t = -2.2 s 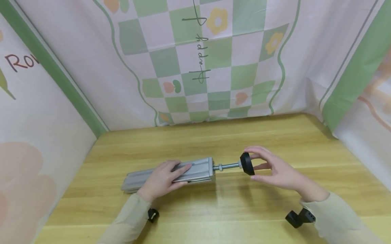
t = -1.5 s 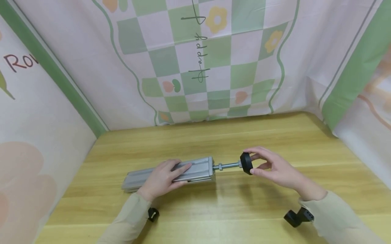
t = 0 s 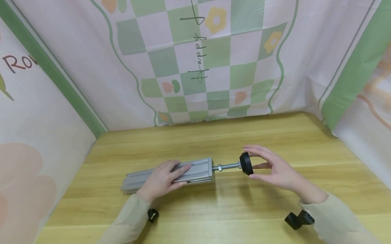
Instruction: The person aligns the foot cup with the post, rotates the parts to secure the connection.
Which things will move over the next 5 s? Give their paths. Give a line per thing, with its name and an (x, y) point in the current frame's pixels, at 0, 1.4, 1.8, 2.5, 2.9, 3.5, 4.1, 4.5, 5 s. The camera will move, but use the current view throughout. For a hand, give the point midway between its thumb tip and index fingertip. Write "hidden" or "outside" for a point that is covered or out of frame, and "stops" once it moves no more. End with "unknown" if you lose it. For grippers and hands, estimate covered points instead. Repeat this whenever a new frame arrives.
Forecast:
right hand: (253, 162) (254, 157) (255, 154) (254, 165) (253, 162) (253, 157) (255, 155) (255, 165) (256, 165)

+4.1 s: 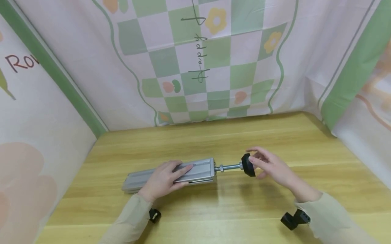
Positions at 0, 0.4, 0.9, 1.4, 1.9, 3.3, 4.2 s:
right hand: (255, 154) (255, 164) (256, 164) (256, 159) (255, 158) (257, 167) (256, 157)

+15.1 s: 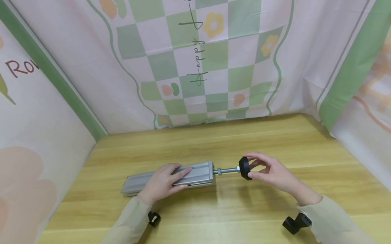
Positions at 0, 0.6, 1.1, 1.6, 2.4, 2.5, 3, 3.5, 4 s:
left hand: (198, 178) (199, 178) (199, 178) (199, 177) (200, 178) (199, 178) (205, 176) (214, 175) (214, 178)

